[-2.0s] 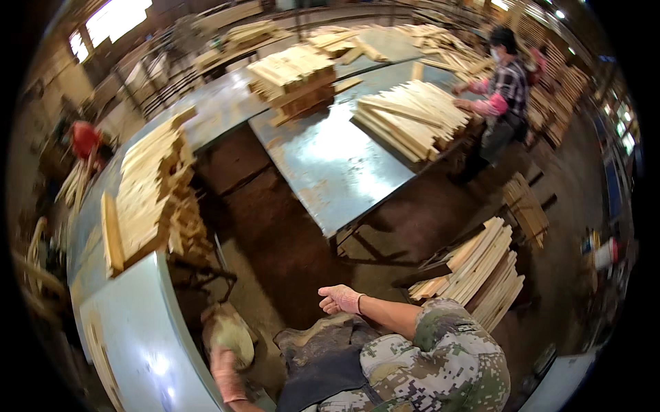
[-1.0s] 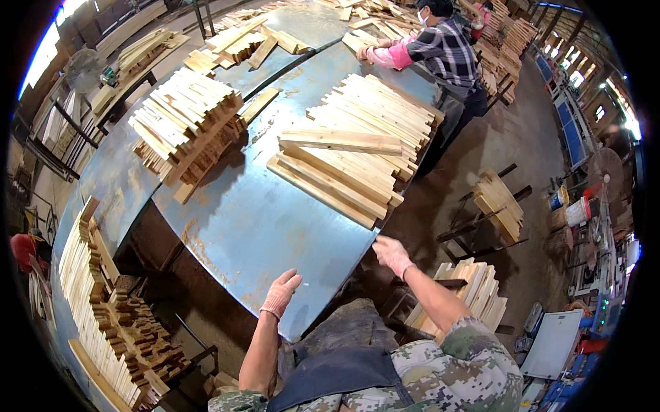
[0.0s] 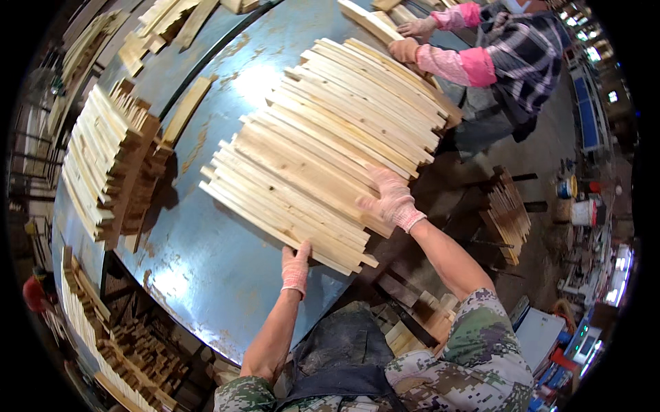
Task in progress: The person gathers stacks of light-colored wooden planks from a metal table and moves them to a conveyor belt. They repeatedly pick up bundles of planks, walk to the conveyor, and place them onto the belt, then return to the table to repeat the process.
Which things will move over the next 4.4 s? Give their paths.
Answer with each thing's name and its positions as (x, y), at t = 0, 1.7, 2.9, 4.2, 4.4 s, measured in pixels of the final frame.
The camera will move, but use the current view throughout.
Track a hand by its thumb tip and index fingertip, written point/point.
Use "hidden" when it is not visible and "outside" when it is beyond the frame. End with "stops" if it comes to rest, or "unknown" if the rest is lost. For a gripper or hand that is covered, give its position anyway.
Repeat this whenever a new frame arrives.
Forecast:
first bundle of pale wooden strips: (294, 201) (262, 254) outside outside outside
wide wooden plank: (307, 173) (270, 244) outside outside outside
left hand: (308, 241)/(301, 244) (237, 269)/(241, 262) outside outside outside
right hand: (362, 200)/(369, 166) (337, 184)/(324, 192) (161, 402)/(166, 400) outside outside

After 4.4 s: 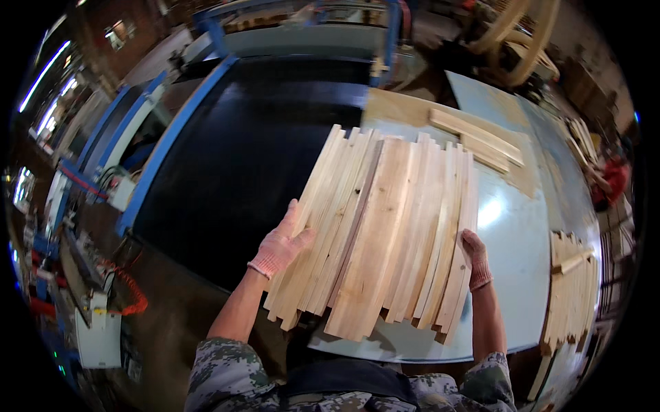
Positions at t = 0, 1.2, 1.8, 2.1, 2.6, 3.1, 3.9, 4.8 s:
first bundle of pale wooden strips: (373, 232) (186, 182) stops
wide wooden plank: (376, 237) (170, 179) (227, 202) (259, 228) (269, 232) (270, 257) outside outside
left hand: (314, 232)/(294, 203) (169, 191)/(170, 176) (206, 210)/(222, 203) (242, 230)/(257, 223) (253, 230)/(268, 225) (254, 254)/(274, 255) outside (410, 404)/(408, 403)
right hand: (466, 235)/(465, 237) (231, 175)/(248, 185) (245, 236)/(258, 226) (284, 259)/(273, 252) (275, 260)/(263, 258) (248, 288)/(261, 274) outside outside

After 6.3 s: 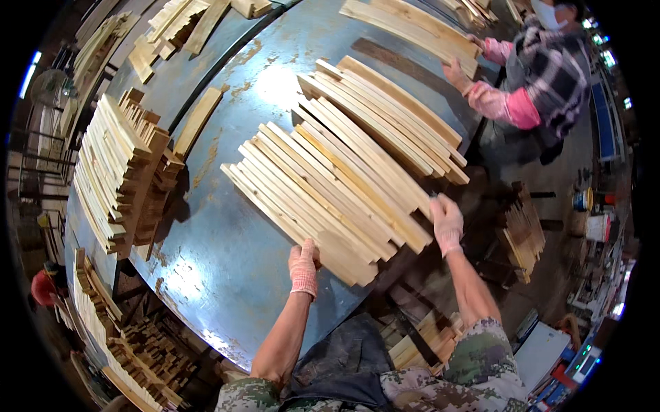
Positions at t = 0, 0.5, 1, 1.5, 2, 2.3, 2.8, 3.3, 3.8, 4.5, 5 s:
second bundle of pale wooden strips: (328, 196) (292, 209) (291, 217) (252, 319) outside outside outside outside outside stops
left hand: (305, 239)/(311, 250) (261, 244)/(249, 238) (276, 250)/(262, 232) (250, 350)/(227, 324) outside outside outside outside outside outside outside
right hand: (431, 203)/(437, 198) (366, 196)/(370, 196) (354, 178)/(366, 194) (314, 254)/(321, 257) (176, 388)/(186, 378) outside outside outside outside outside outside

